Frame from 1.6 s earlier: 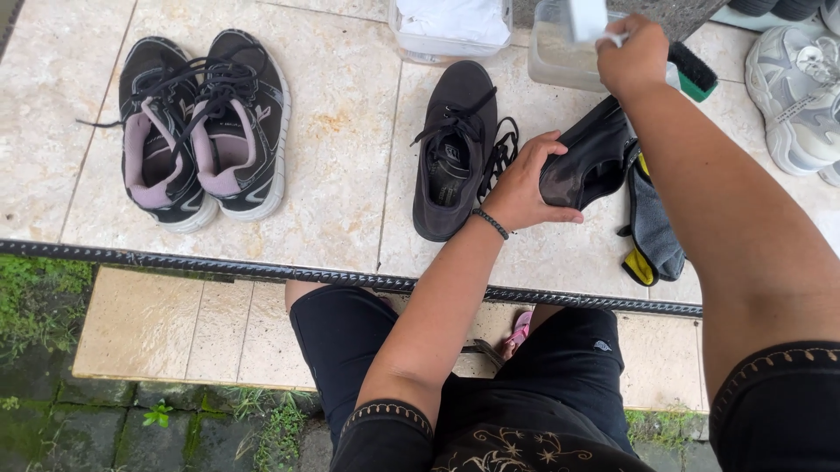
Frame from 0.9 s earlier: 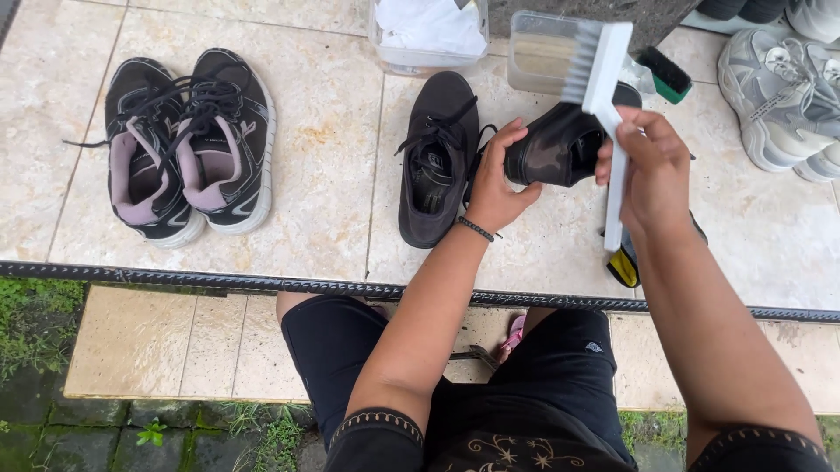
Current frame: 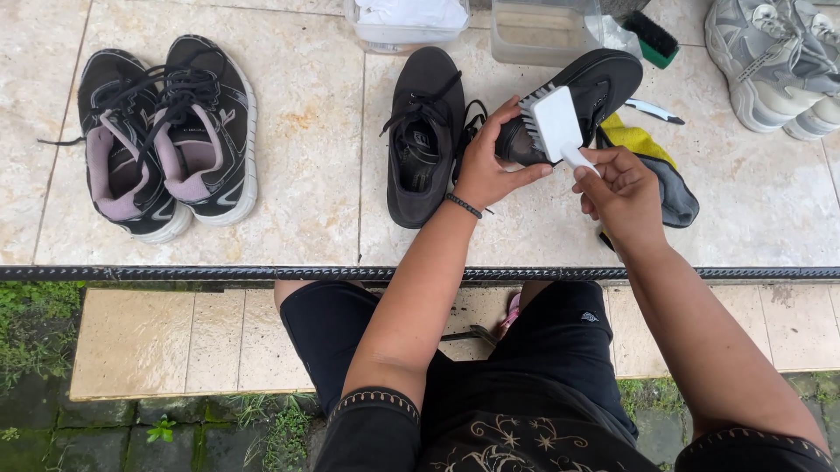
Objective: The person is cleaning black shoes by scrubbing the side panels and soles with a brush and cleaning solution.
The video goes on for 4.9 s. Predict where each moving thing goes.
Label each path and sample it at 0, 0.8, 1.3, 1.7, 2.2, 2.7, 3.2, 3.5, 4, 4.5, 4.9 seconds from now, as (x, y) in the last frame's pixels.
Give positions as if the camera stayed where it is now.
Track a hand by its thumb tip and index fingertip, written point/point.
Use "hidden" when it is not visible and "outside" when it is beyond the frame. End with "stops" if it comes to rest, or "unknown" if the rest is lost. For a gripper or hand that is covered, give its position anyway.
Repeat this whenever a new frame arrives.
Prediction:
white scrub brush: (568, 148) (564, 165) (584, 154) (581, 153) (584, 150) (579, 142) (560, 154) (585, 132) (559, 156) (566, 135) (564, 138)
left hand: (550, 169)/(524, 108) (542, 173)/(523, 113) (537, 169)/(520, 112) (534, 168)/(517, 110) (533, 167)/(515, 110) (535, 165)/(516, 107) (532, 162)/(513, 101) stops
right hand: (578, 173)/(580, 158) (575, 174)/(575, 171) (597, 169)/(593, 162) (597, 165)/(591, 159) (601, 164)/(598, 160) (592, 157)/(591, 152) (570, 161)/(569, 160) (602, 150)/(596, 144) (565, 169)/(564, 160) (570, 147)/(574, 141) (567, 152)/(572, 144)

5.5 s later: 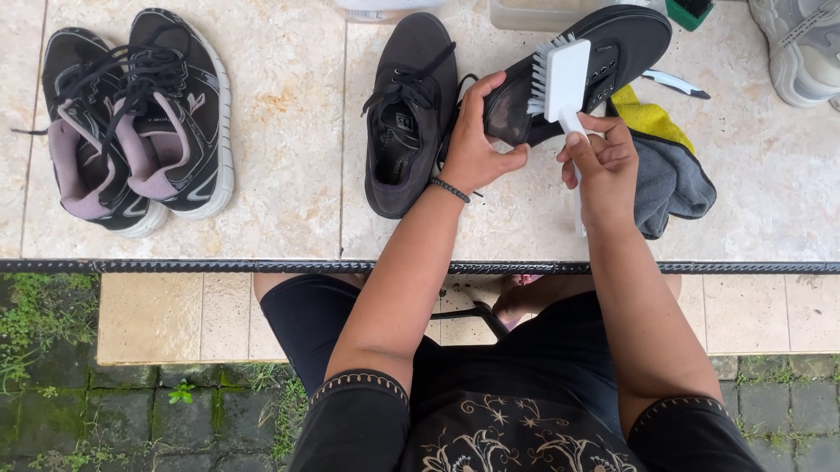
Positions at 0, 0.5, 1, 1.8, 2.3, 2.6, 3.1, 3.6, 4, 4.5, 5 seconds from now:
black canvas shoe without laces: (588, 69) (588, 71) (559, 81) (566, 77) (560, 94) (581, 82) (585, 78) (589, 78) (591, 77) (600, 78) (594, 82)
white scrub brush: (568, 119) (569, 125) (606, 125) (573, 145) (577, 125) (545, 186) (545, 179) (545, 175) (548, 154) (564, 138) (576, 138)
left hand: (526, 147)/(504, 78) (537, 151)/(509, 80) (527, 139)/(516, 83) (531, 141)/(518, 88) (534, 154)/(525, 93) (526, 157)/(528, 100) (520, 150)/(525, 97) stops
right hand: (573, 134)/(578, 124) (571, 147)/(579, 131) (614, 150)/(619, 135) (568, 180)/(587, 157) (578, 157)/(592, 130) (544, 220)/(557, 194) (543, 213)/(551, 178) (540, 205)/(552, 168) (545, 186)/(556, 146) (564, 166)/(571, 131) (578, 172)/(585, 132)

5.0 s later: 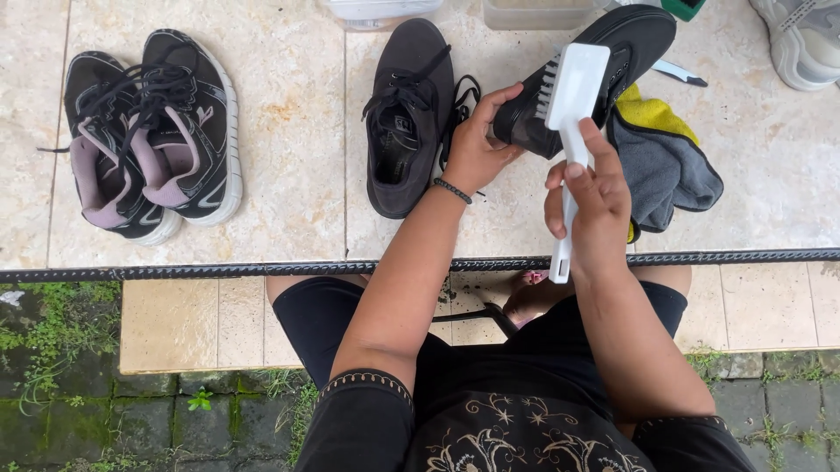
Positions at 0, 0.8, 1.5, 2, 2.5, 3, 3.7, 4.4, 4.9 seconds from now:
black canvas shoe without laces: (588, 76) (585, 76) (568, 67) (585, 71) (551, 96) (551, 97) (565, 94) (592, 81) (572, 94)
white scrub brush: (570, 131) (538, 163) (577, 145) (524, 163) (588, 100) (600, 24) (591, 19) stops
grey and yellow cloth: (663, 157) (663, 157) (663, 157) (663, 157) (663, 157) (663, 157) (663, 157) (713, 186) (661, 203)
left hand: (531, 146)/(519, 88) (525, 146)/(522, 92) (526, 140)/(511, 81) (524, 137)/(508, 85) (525, 149)/(506, 102) (539, 158)/(522, 105) (534, 139)/(520, 105) (570, 129)/(567, 100) (620, 149)/(597, 106)
right hand: (572, 163)/(579, 124) (535, 197)/(544, 157) (581, 183)/(589, 144) (534, 196)/(531, 154) (594, 136)/(600, 93) (591, 30)/(601, 7) (634, 70)/(636, 67) (656, 170)/(652, 182) (620, 152)/(598, 174)

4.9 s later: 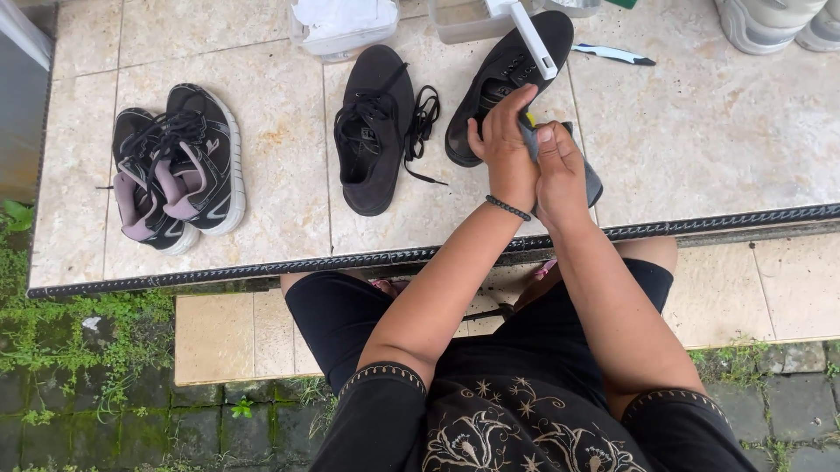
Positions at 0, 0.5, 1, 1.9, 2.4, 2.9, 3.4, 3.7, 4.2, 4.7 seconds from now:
black canvas shoe without laces: (505, 81) (505, 81) (505, 81) (511, 95) (512, 101) (494, 64) (477, 52) (502, 49) (526, 54) (526, 43)
white scrub brush: (520, 16) (520, 16) (520, 16) outside outside outside outside (589, 30) (614, 39) outside
left hand: (559, 128)/(529, 91) (566, 137)/(572, 106) (483, 165)/(470, 143) (472, 138)/(453, 137) (476, 120)/(451, 136) (443, 88)/(423, 69) (416, 34)/outside (459, 45)/outside (487, 52)/(502, 12) (492, 39)/(499, 12)
right hand: (544, 127)/(530, 150) (580, 115)/(576, 131) (576, 77)/(593, 55) outside (539, 14)/outside outside (610, 52)/(598, 44) (615, 86)/(618, 50) (650, 94)/(666, 44) (681, 68)/(693, 24)

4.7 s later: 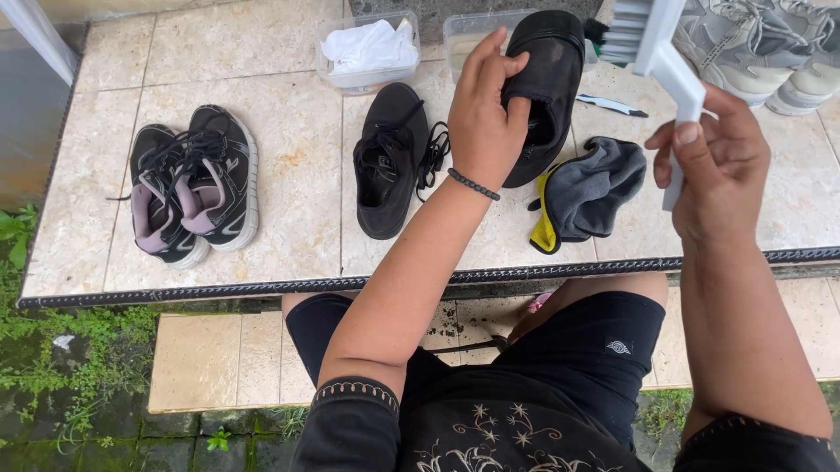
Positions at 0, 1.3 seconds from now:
white scrub brush: (669, 68) (631, 132)
left hand: (512, 89)/(520, 67) (529, 99)/(530, 91)
right hand: (681, 125)/(690, 90) (649, 178)/(652, 150)

